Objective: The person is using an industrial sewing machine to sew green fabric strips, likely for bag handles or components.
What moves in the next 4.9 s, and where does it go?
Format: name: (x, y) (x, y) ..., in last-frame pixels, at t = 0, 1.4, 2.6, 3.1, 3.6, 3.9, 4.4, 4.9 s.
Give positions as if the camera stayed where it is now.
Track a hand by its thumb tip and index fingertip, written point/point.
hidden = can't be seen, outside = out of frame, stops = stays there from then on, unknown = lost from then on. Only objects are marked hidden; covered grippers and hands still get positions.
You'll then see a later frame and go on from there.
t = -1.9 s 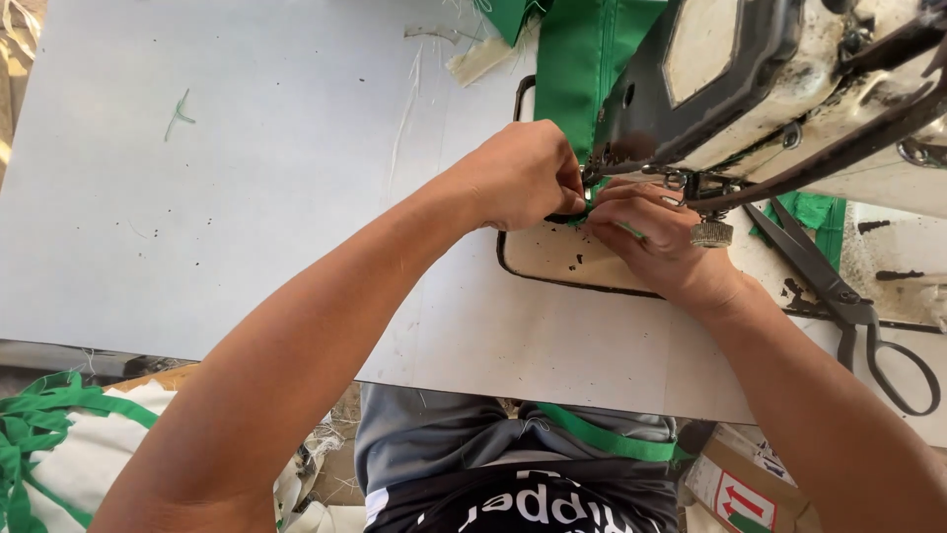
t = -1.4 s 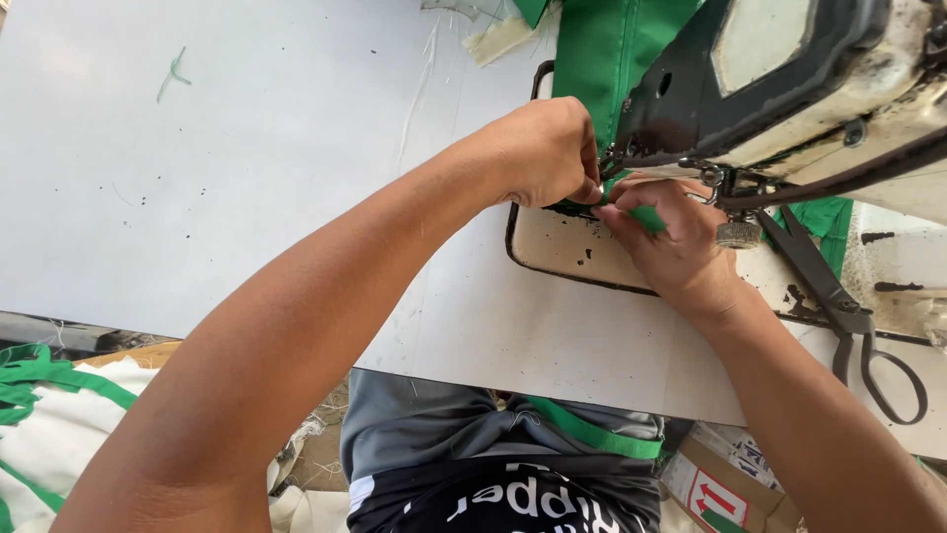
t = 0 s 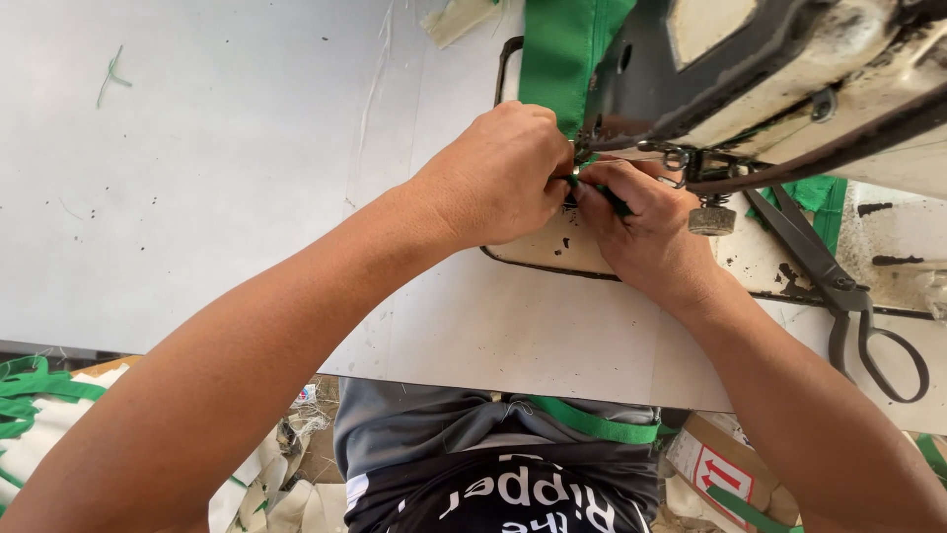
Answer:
green fabric panel with zipper: (570, 59) (564, 68) (564, 59) (562, 68) (563, 79) (567, 81) stops
left hand: (559, 178)/(534, 193) (516, 178)/(533, 181) (523, 176)/(558, 165) (514, 177)/(524, 200) (560, 195)/(538, 218) (552, 208)/(531, 233) (555, 211)/(545, 209) (562, 214)/(534, 222)
right hand: (584, 182)/(573, 184) (562, 190)/(562, 171) (572, 196)/(571, 184) (576, 201)/(572, 188) (615, 188)/(590, 202) (631, 222)/(611, 190) (624, 230)/(593, 212) (596, 200)/(590, 194)

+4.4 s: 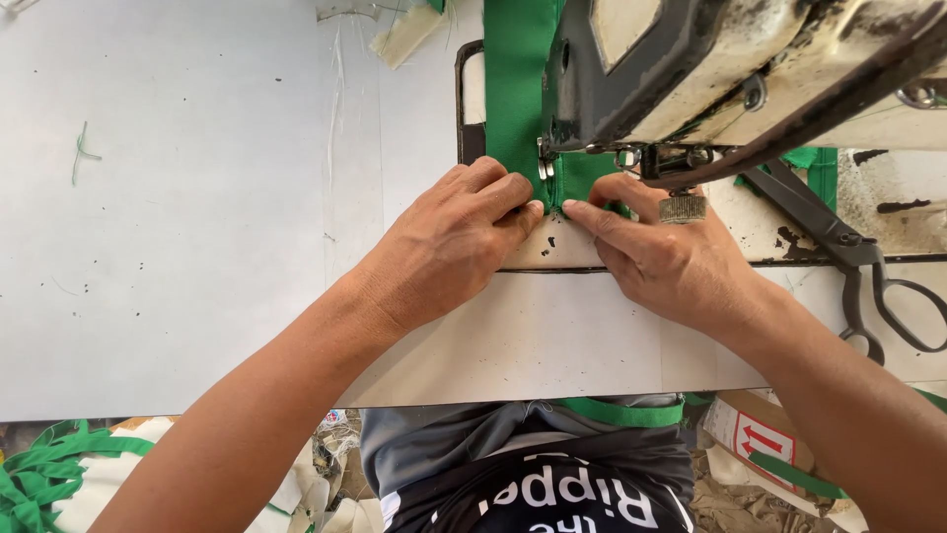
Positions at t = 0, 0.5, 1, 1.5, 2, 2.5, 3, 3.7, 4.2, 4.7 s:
green fabric panel with zipper: (527, 86) (522, 90) (522, 92) (524, 69) stops
large black scissors: (843, 243) (843, 243) (843, 243) (863, 223) (805, 223) (792, 210) (788, 207) (777, 178) stops
left hand: (531, 215)/(522, 215) (539, 217)/(513, 229) (519, 207)/(501, 241) (495, 211)/(513, 248) (515, 223)/(535, 215) (505, 217)/(530, 226) (515, 211)/(526, 231) (515, 222)/(533, 217) stops
right hand: (608, 221)/(573, 208) (574, 196)/(566, 191) (724, 194)/(750, 167) (801, 203)/(768, 162) (577, 211)/(696, 242) (585, 205)/(595, 189) (589, 212)/(602, 193) (583, 201)/(633, 214) (594, 200)/(632, 220) (585, 197)/(613, 210)

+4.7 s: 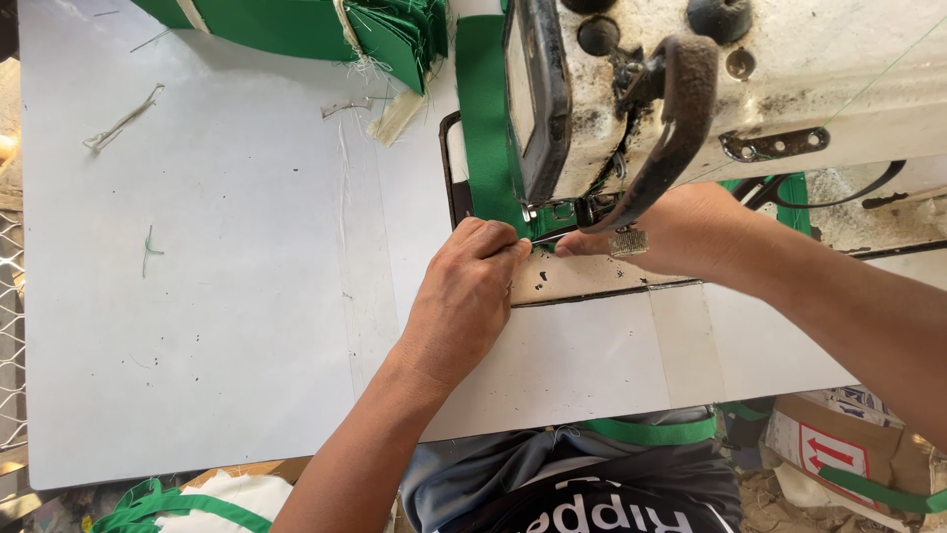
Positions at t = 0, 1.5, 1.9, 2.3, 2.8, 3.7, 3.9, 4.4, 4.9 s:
green fabric panel with zipper: (493, 130) (498, 127) (490, 133) (493, 128) (492, 135) (490, 143) (491, 140) (495, 143) (494, 154)
large black scissors: (725, 200) (817, 221) (779, 216) stops
left hand: (510, 260)/(524, 255) (523, 259)/(535, 245) (526, 273)/(526, 259) (510, 263)/(521, 266) (499, 263)/(498, 281) (509, 277)/(521, 247) (503, 275)/(524, 242) (497, 266)/(523, 227) (504, 253)/(513, 228)
right hand: (566, 233)/(599, 239) (679, 185)/(737, 211) (558, 264)/(547, 252) (545, 267)/(547, 260) (548, 263)/(554, 261) (531, 320)/(537, 242) (535, 313)/(537, 237) (554, 328)/(546, 232) (558, 319)/(550, 232)

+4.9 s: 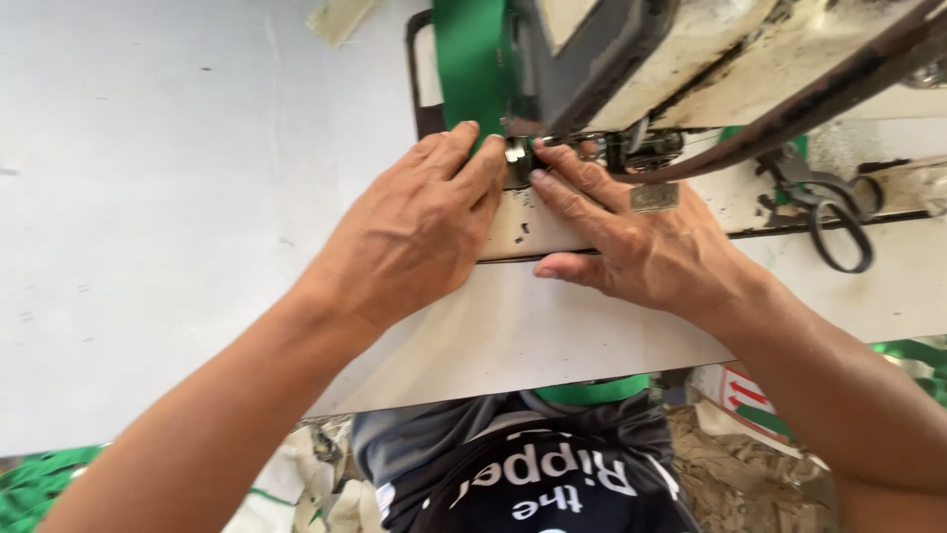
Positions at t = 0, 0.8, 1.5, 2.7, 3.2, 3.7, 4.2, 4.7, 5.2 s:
green fabric panel with zipper: (481, 62) (476, 19) (477, 17) outside (457, 30) (453, 48) (386, 128) (373, 128) (365, 118)
left hand: (486, 192)/(497, 162) (484, 191)/(508, 157) (492, 186)/(511, 152) (493, 182)/(491, 202) (496, 181)/(509, 156) (633, 233)/(552, 159) (575, 260)/(549, 202) (514, 192)/(520, 182) (499, 191)/(529, 172)
right hand: (538, 272)/(539, 170) (759, 117)/(808, 163) (719, 115)/(778, 177) outside unknown

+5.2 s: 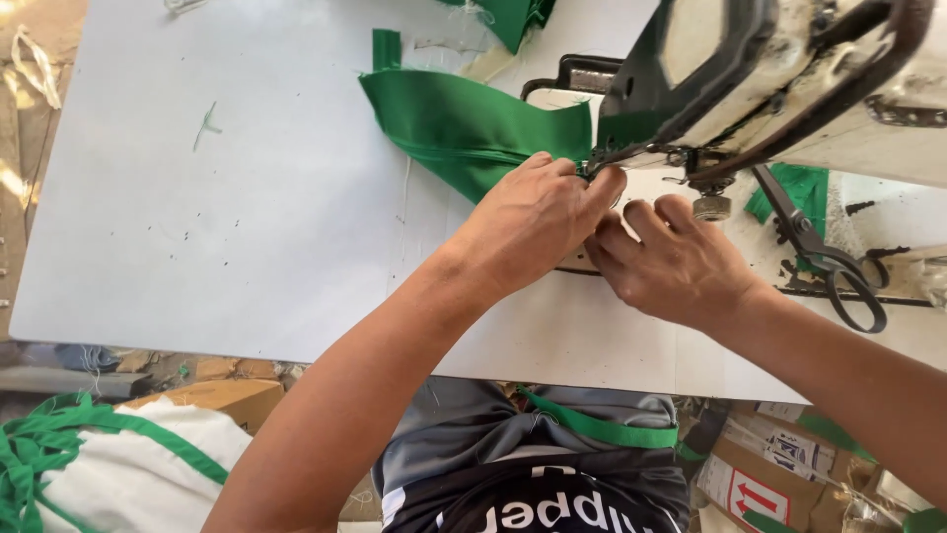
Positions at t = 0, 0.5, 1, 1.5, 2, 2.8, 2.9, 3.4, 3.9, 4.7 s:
green fabric panel with zipper: (481, 141) (483, 147) (479, 146) (473, 149) (479, 140) (494, 142) (486, 142) (496, 136) (495, 115) (499, 77)
left hand: (573, 211)/(602, 195) (574, 216)/(574, 218) (582, 195)/(575, 202) (592, 206)/(583, 205) (580, 210)/(583, 211) (584, 250)/(591, 220) (581, 251)/(590, 220) (583, 250)/(591, 215) (578, 241)/(589, 200) (575, 217)/(578, 163)
right hand: (610, 237)/(610, 242) (594, 212)/(604, 215) (593, 208)/(597, 189) (600, 218)/(595, 209) (596, 220)/(596, 212) (587, 265)/(597, 245) (586, 267)/(595, 245) (590, 255)/(602, 245) (585, 260)/(598, 219) (926, 306)/outside

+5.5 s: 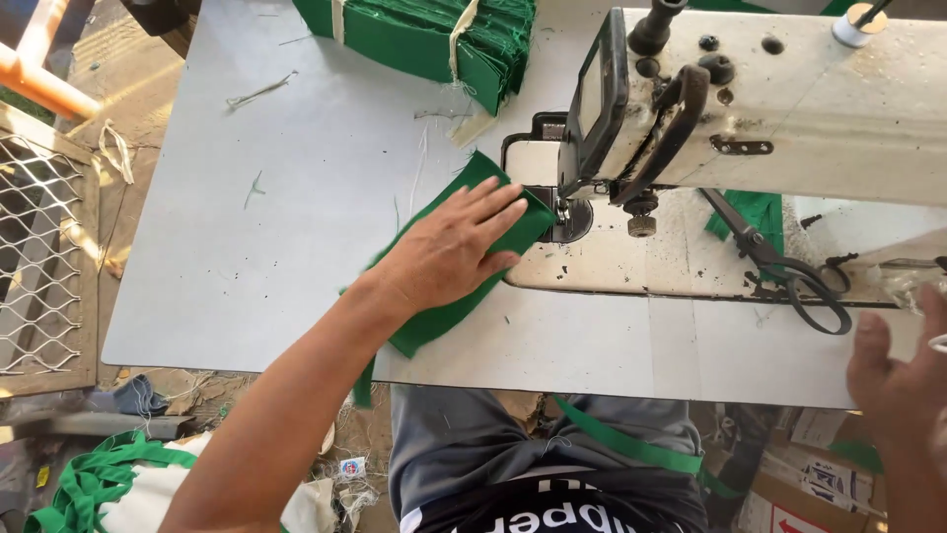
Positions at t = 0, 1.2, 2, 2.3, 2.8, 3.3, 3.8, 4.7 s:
green fabric panel with zipper: (451, 264) (394, 361) (380, 337) (421, 310) (368, 261) (373, 249) (405, 244) (360, 248)
large black scissors: (764, 255) (694, 301) (699, 310) (755, 283) (763, 294) stops
small clear plastic bag: (906, 284) (906, 284) (906, 284) (906, 284) (906, 284) (906, 284) (933, 296) (607, 323)
left hand: (510, 258)/(510, 208) (399, 300)/(396, 297) (392, 263)/(391, 273) (378, 209)/(380, 192) (421, 276)/(353, 211) (479, 284)/(417, 212) (465, 309)/(412, 246) (588, 305)/(592, 300)
right hand: (861, 320)/(901, 292) (599, 295)/(599, 266) (602, 268)/(620, 254) (663, 240)/(688, 241) (482, 467)/(467, 385) (588, 430)/(602, 414) outside (642, 309)/(638, 316)

